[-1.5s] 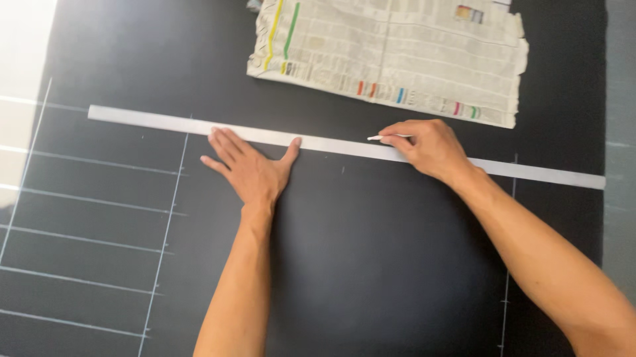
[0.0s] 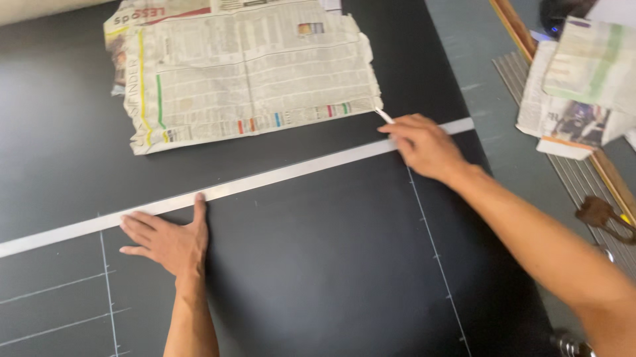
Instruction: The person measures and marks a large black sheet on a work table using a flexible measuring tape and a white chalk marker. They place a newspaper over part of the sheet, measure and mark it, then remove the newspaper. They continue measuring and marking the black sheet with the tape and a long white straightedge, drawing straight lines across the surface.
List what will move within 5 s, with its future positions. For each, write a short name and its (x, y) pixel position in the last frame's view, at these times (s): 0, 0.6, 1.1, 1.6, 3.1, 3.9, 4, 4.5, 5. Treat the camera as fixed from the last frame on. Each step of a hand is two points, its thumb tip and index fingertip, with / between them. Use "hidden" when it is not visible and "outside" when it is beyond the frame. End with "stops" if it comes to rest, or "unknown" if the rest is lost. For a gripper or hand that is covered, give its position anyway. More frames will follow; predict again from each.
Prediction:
long white straightedge: (237, 185) (228, 220) outside outside (279, 346) (285, 340) (286, 339) stops
white chalk marker: (386, 117) (391, 205) outside outside outside outside stops
left hand: (204, 199)/(132, 215) (162, 205)/(117, 213) (240, 332)/(208, 305) outside/(230, 329) (266, 321)/(257, 292) (282, 333)/(256, 287) (287, 347)/(256, 285) outside/(259, 279) outside/(260, 277)
right hand: (396, 140)/(386, 128) (393, 224)/(392, 220) outside outside outside outside outside outside outside

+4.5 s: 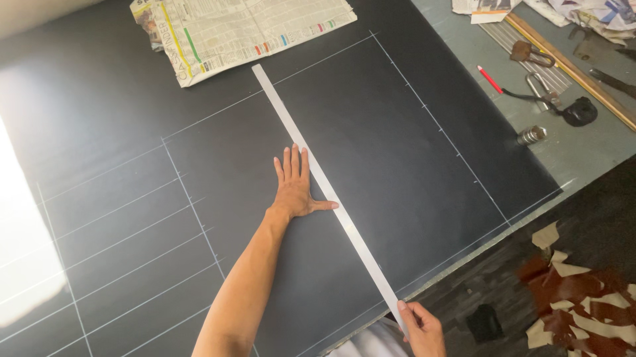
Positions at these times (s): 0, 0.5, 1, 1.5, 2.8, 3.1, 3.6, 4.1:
long white straightedge: (331, 196) (331, 196) (330, 196) (324, 193) (319, 184) (322, 189) (324, 191) (329, 202)
white chalk marker: (394, 323) (393, 325) (394, 321) hidden hidden hidden hidden (416, 302)

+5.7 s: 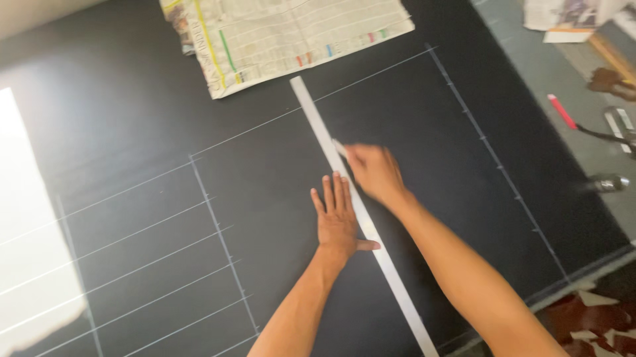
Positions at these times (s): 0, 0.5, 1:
long white straightedge: (364, 220) (388, 248) (397, 271)
left hand: (375, 251)/(340, 180) (392, 258)/(354, 186) (357, 253)/(327, 223)

